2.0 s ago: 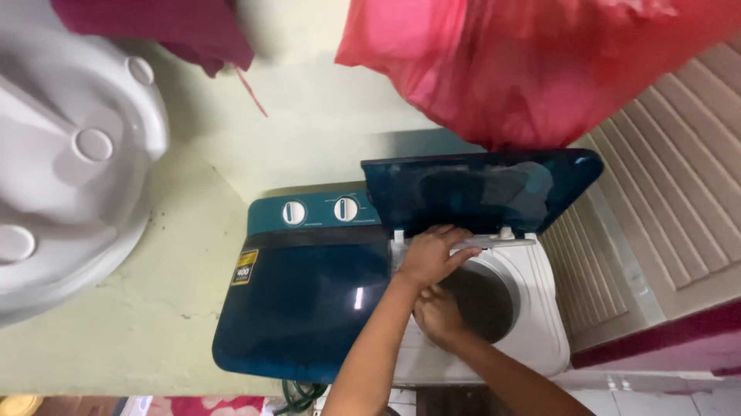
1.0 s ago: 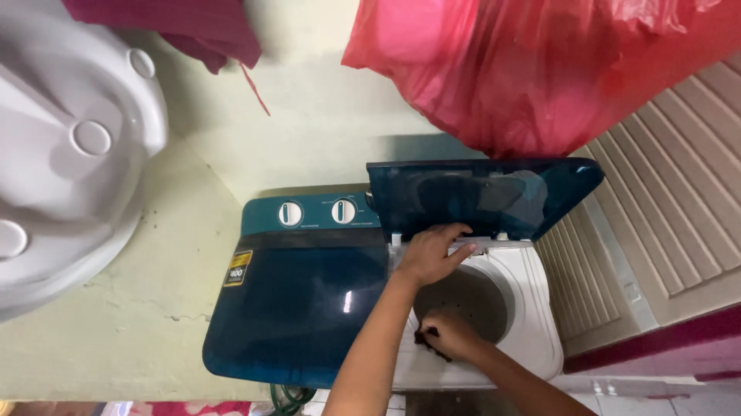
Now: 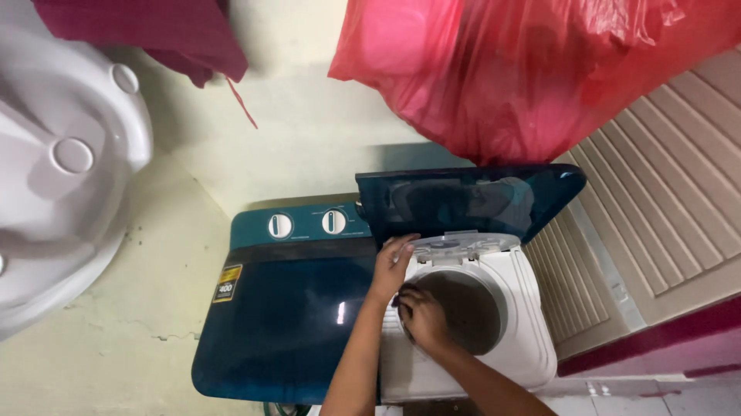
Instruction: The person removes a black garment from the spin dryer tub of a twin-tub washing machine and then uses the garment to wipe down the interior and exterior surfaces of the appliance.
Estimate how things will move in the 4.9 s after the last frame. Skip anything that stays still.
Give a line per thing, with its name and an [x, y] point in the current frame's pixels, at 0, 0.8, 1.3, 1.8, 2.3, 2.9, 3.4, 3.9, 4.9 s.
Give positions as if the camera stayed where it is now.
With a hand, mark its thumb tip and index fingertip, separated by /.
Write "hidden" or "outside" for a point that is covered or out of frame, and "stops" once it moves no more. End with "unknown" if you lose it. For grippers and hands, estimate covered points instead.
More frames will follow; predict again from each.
black garment: [401, 303] [417, 274] [418, 273] [420, 296] [425, 298] [423, 288] [416, 283] [432, 360] [512, 279]
right hand: [404, 307]/[402, 300] [412, 283]/[413, 276] [411, 285]/[413, 267] [414, 272]/[426, 260] [426, 272]/[430, 266] [435, 265]/[436, 253] [408, 283]/[413, 266] [420, 350]/[419, 340] [466, 277]/[468, 269]

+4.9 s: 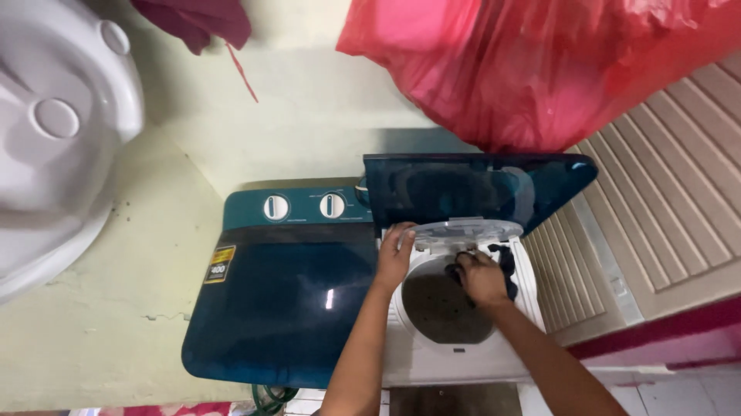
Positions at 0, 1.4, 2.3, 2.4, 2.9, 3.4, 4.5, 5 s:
black garment: [505, 272] [404, 296] [458, 362] [469, 364] [510, 356] [549, 300] [548, 310] [516, 347]
right hand: [460, 269]/[462, 262] [410, 295]/[403, 283] [441, 360]/[440, 348] [454, 363]/[454, 351] [489, 346]/[487, 334] [502, 297]/[502, 289] [503, 296]/[501, 287] [491, 326]/[494, 325]

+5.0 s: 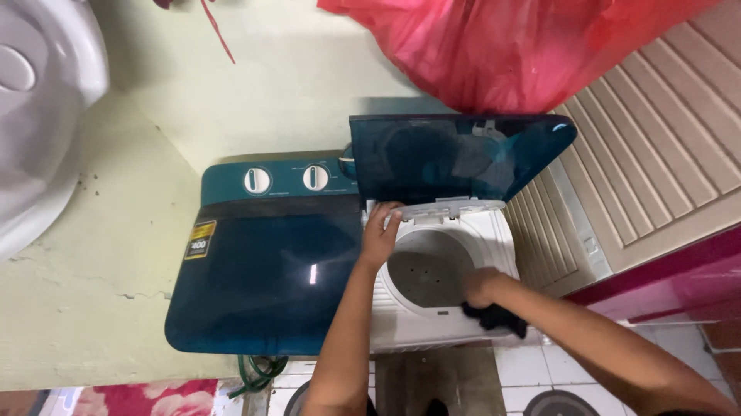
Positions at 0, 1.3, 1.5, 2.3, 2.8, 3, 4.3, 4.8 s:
black garment: [496, 317] [493, 305] [472, 321] [524, 259] [522, 244] [520, 244] [428, 340] [509, 346]
round translucent inner lid: [450, 209] [448, 207] [449, 208] [445, 208] [443, 210] [442, 209] [437, 251] [436, 266]
left hand: [399, 212]/[402, 207] [398, 208]/[400, 203] [398, 209]/[399, 204] [396, 210]/[396, 204] [395, 211]/[396, 205] [393, 210]/[395, 205] [400, 281]/[402, 259] [396, 302]/[425, 292]
right hand: [472, 298]/[475, 297] [479, 284]/[478, 283] [441, 308]/[449, 306] [486, 251]/[485, 246] [488, 237]/[484, 221] [486, 237]/[482, 224] [440, 353]/[439, 343] [527, 358]/[514, 340]

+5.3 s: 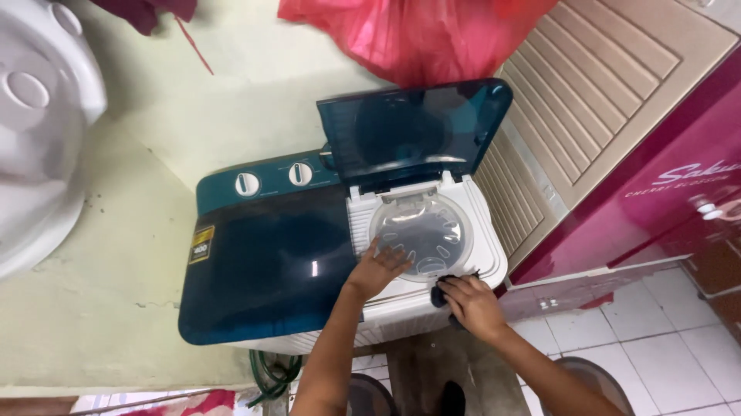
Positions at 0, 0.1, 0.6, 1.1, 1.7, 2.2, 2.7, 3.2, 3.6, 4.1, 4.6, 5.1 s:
black garment: [443, 299] [438, 301] [454, 298] [468, 275] [441, 233] [432, 230] [435, 232] [437, 222] [437, 219] [427, 247] [429, 238] [427, 232]
left hand: [389, 271]/[411, 260] [390, 270]/[410, 259] [384, 275]/[404, 263] [380, 252]/[373, 234] [377, 253]/[370, 240] [379, 253]/[370, 241] stops
right hand: [450, 298]/[442, 283] [443, 296]/[437, 283] [429, 273]/[433, 262] [444, 238]/[447, 225] [391, 224]/[391, 218] [386, 225]/[385, 220] [392, 225]/[390, 220] [396, 213]/[394, 208] [398, 215]/[400, 213] [407, 222]/[409, 217] [412, 207]/[411, 199] [411, 199]/[411, 195]

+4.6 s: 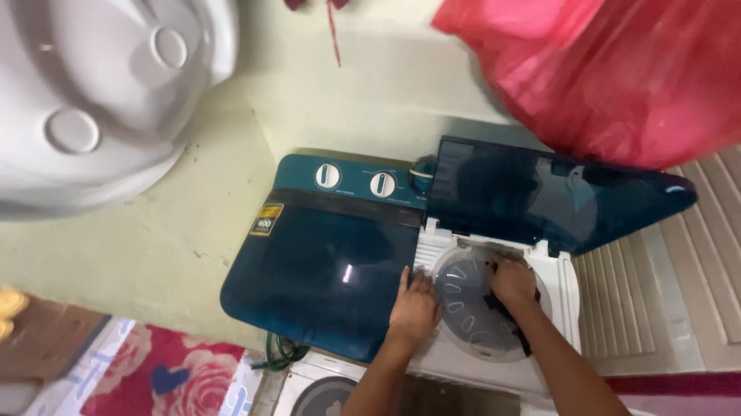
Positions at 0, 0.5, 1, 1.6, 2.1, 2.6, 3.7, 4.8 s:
black garment: [498, 306] [499, 300] [524, 312] [518, 309] [511, 314] [544, 331] [557, 350] [550, 369]
right hand: [490, 265]/[493, 254] [494, 256]/[495, 250] [516, 267]/[516, 259] [511, 266]/[516, 261] [505, 277]/[506, 273] [528, 278]/[535, 276] [538, 304]/[539, 300] [530, 330]/[526, 327]

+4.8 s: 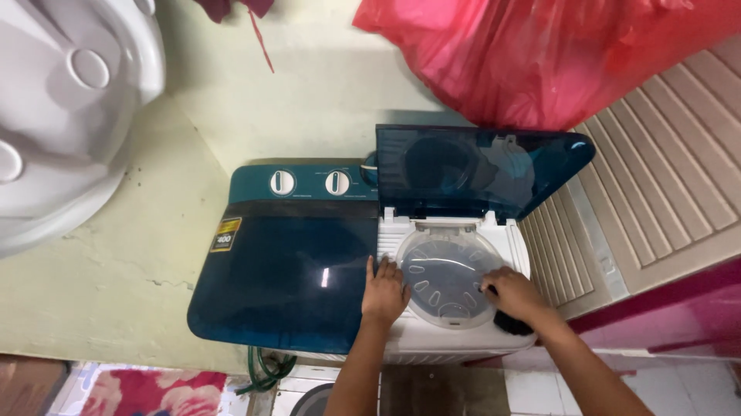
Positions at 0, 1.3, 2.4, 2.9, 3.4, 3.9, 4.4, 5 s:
black garment: [511, 322] [515, 311] [515, 315] [494, 299] [475, 276] [465, 269] [464, 258] [451, 278]
right hand: [489, 292]/[485, 290] [472, 301]/[472, 299] [475, 291]/[475, 289] [441, 277]/[440, 275] [429, 251]/[430, 244] [419, 251]/[419, 244] [428, 239]/[426, 234] [434, 250]/[434, 248]

